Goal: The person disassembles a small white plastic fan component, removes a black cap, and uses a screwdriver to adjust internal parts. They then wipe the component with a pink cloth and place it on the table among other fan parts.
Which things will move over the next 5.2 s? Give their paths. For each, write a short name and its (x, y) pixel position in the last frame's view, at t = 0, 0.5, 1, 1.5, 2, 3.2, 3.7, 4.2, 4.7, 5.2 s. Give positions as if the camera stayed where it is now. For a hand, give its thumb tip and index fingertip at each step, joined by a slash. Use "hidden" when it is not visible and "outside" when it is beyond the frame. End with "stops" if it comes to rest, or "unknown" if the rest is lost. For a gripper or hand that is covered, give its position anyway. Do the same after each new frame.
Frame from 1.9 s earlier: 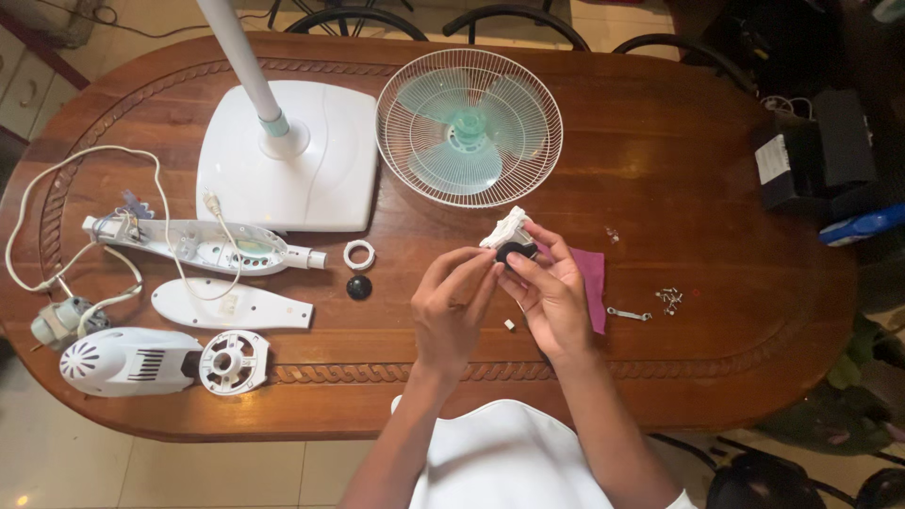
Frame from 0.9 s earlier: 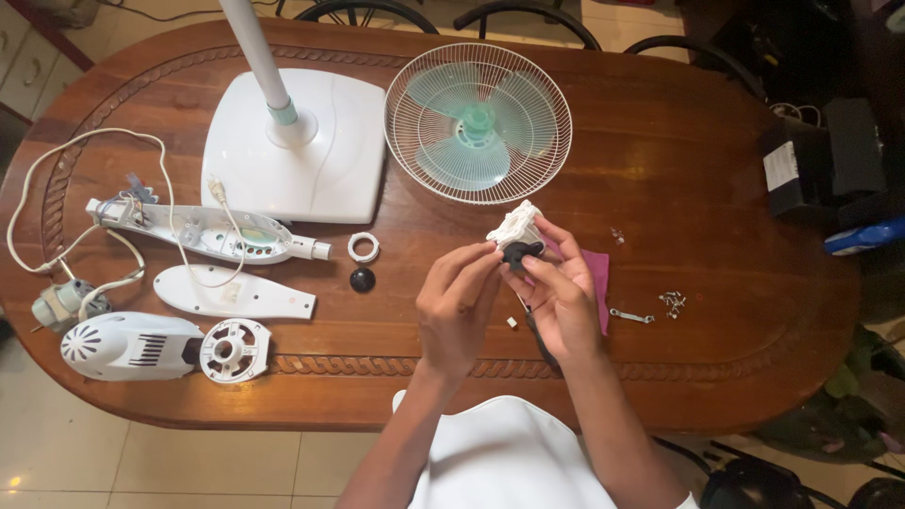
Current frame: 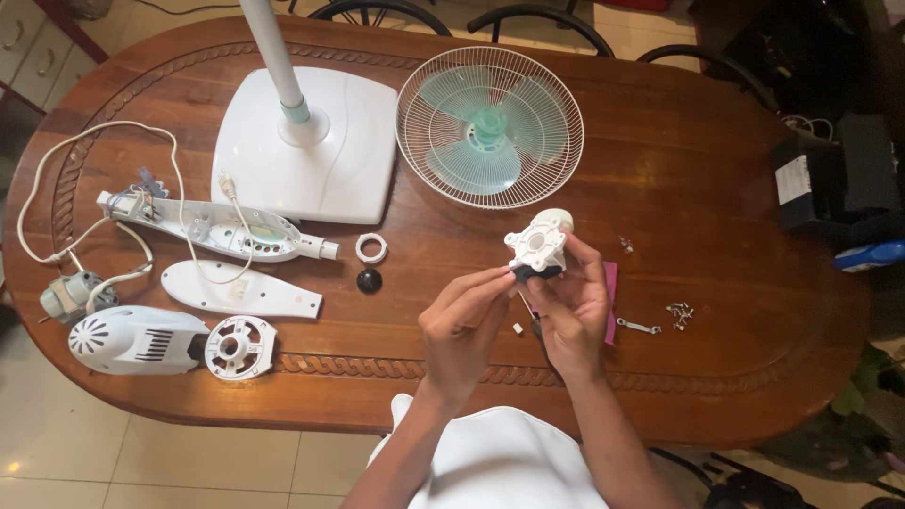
white plastic gearbox with black cap: (539, 246) (538, 247) (532, 247) (536, 246) (549, 260) (541, 258) (533, 249) (527, 251) (527, 252) (555, 256)
left hand: (505, 293)/(509, 273) (508, 286)/(504, 262) (506, 288)/(506, 270) (507, 288)/(506, 271) (512, 303)/(515, 288) (509, 300)/(509, 282) (511, 284)/(511, 263) (514, 288)/(516, 257) (512, 286)/(514, 257) (521, 287)/(511, 251)
right hand: (533, 282)/(559, 234) (530, 285)/(558, 237) (530, 283)/(552, 233) (543, 277)/(559, 226) (542, 304)/(577, 251) (532, 297)/(562, 244) (534, 280)/(548, 235) (530, 279)/(538, 238) (539, 271)/(538, 237) (571, 273)/(574, 243)

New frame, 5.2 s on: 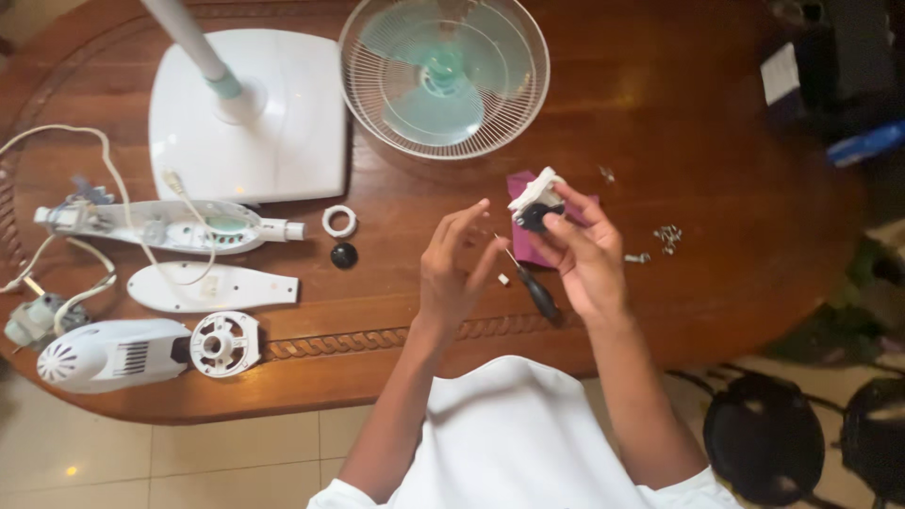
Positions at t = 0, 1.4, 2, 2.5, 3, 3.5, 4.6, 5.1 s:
white plastic gearbox with black cap: (536, 204) (591, 202) (482, 211) (470, 223) (466, 230) (461, 232) stops
black and red screwdriver: (529, 280) (521, 200) (398, 248) (389, 280) (392, 283) (391, 285) (427, 248) (435, 235)
left hand: (501, 245)/(484, 207) (523, 221)/(516, 185) (406, 269)/(369, 230) (398, 303)/(354, 258) (404, 307)/(364, 264) (403, 308)/(366, 262) (460, 265)/(421, 216) (442, 250)/(444, 209)
right hand: (554, 220)/(555, 186) (606, 217)/(607, 186) (503, 218)/(488, 190) (491, 228)/(474, 200) (485, 235)/(467, 209) (482, 238)/(464, 215) (479, 236)/(467, 223) (479, 233)/(468, 223)

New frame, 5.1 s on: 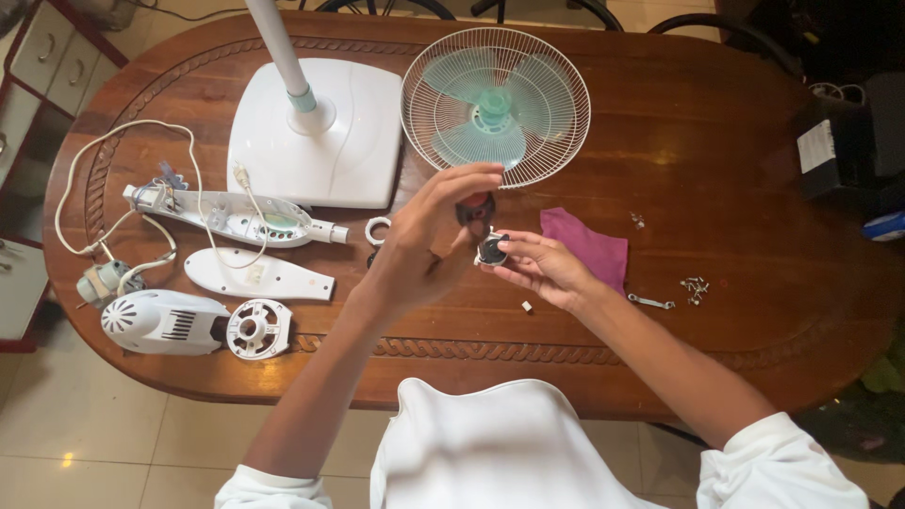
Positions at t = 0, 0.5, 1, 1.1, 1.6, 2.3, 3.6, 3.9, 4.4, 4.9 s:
white plastic gearbox with black cap: (491, 249) (492, 253) (495, 255) (498, 261) (500, 259) (502, 257) (492, 268) (492, 261) (508, 281) (535, 291)
black and red screwdriver: (475, 212) (486, 204) (497, 218) (501, 218) (499, 216) (500, 210) (503, 228) (493, 209) (488, 219) (469, 269)
left hand: (480, 228)/(487, 187) (492, 225)/(505, 186) (506, 240)/(511, 185) (513, 237)/(520, 182) (506, 238)/(522, 192) (499, 225)/(522, 178) (506, 251)/(531, 196) (501, 231)/(511, 171) (506, 232)/(485, 159) (477, 239)/(457, 236)
right hand: (507, 245)/(497, 237) (506, 249)/(497, 241) (509, 245)/(497, 242) (507, 248)/(497, 246) (511, 252)/(503, 244) (515, 246)/(505, 240) (506, 258)/(495, 255) (507, 256)/(498, 249) (520, 278)/(512, 272) (550, 293)/(541, 280)

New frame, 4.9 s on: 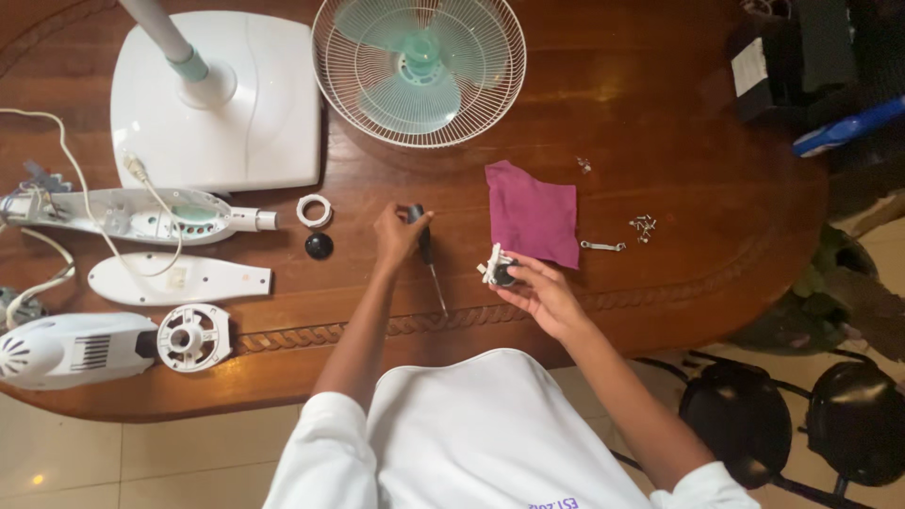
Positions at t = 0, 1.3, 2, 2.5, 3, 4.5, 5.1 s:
white plastic gearbox with black cap: (498, 269) (540, 258) (551, 280) (546, 275) (546, 272) (508, 255) (504, 258)
left hand: (431, 213)/(409, 210) (521, 250)/(539, 230) (535, 278)/(544, 257) (533, 272)/(540, 252) (531, 272)/(541, 253) (505, 246)/(505, 241) (504, 252)/(508, 237)
right hand: (514, 271)/(503, 255) (564, 240)/(539, 240) (581, 255)/(556, 256) (577, 253)/(553, 253) (577, 251)/(553, 249) (535, 230)/(518, 237) (529, 232)/(510, 240)

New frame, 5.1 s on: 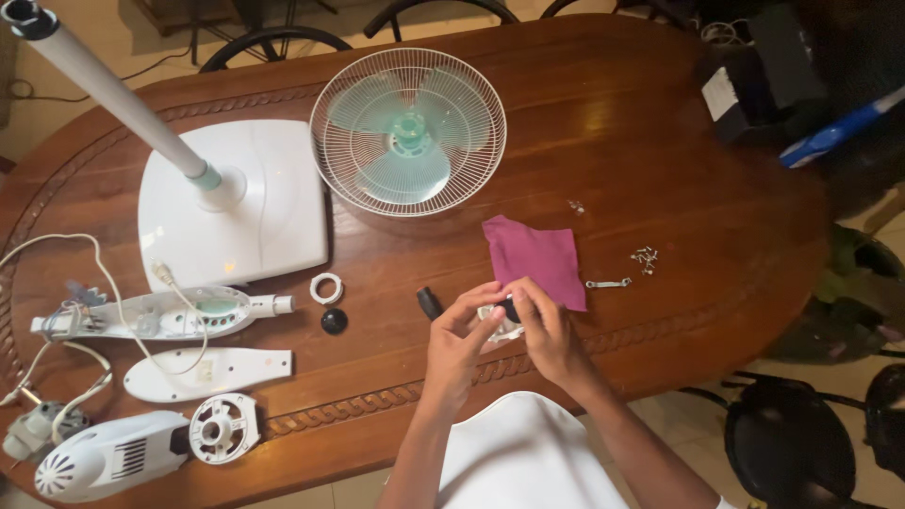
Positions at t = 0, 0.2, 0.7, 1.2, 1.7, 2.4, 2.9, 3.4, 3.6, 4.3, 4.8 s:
white plastic gearbox with black cap: (502, 318) (501, 321) (510, 336) (550, 332) (594, 337) (693, 299) (710, 274) (724, 272) (730, 273) (723, 284) (708, 297)
left hand: (500, 313)/(503, 298) (496, 314)/(495, 308) (506, 320)/(496, 323) (553, 327)/(556, 323) (592, 330)/(595, 326) (638, 300)/(636, 302) (635, 277)/(635, 274) (646, 267)/(649, 259) (654, 269)/(652, 259) (660, 272)/(656, 264) (649, 257)/(651, 258)
right hand: (520, 291)/(506, 300) (515, 298)/(501, 313) (527, 319)/(511, 326) (563, 334)/(558, 329) (601, 339)/(595, 334) (718, 298)/(691, 298) (735, 267)/(703, 275) (750, 266)/(719, 270) (756, 266)/(723, 270) (745, 276)/(721, 282) (725, 286)/(713, 296)

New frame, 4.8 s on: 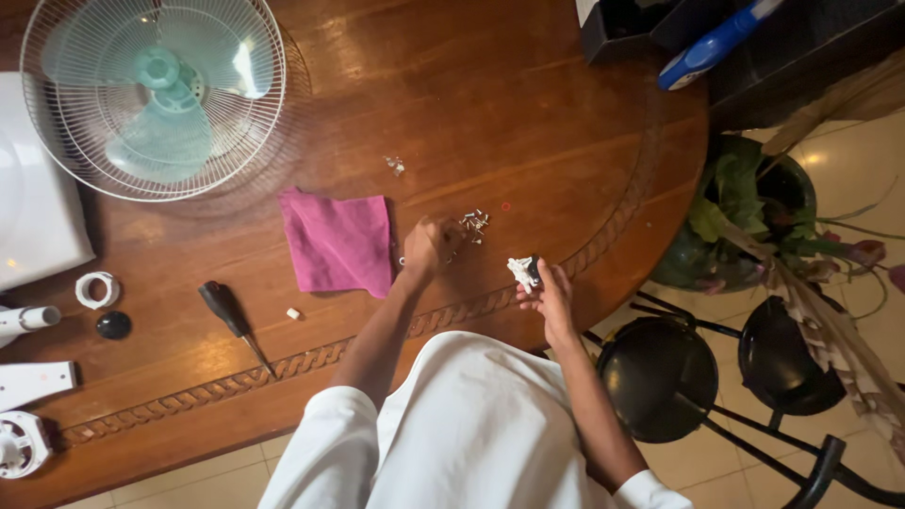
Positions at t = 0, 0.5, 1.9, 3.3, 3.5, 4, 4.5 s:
left hand: (456, 232)/(461, 232) (452, 221)/(454, 215) (473, 239)/(475, 234) (462, 241)/(463, 221) (464, 235)/(463, 218) (462, 228)/(462, 222) (470, 221)/(462, 218)

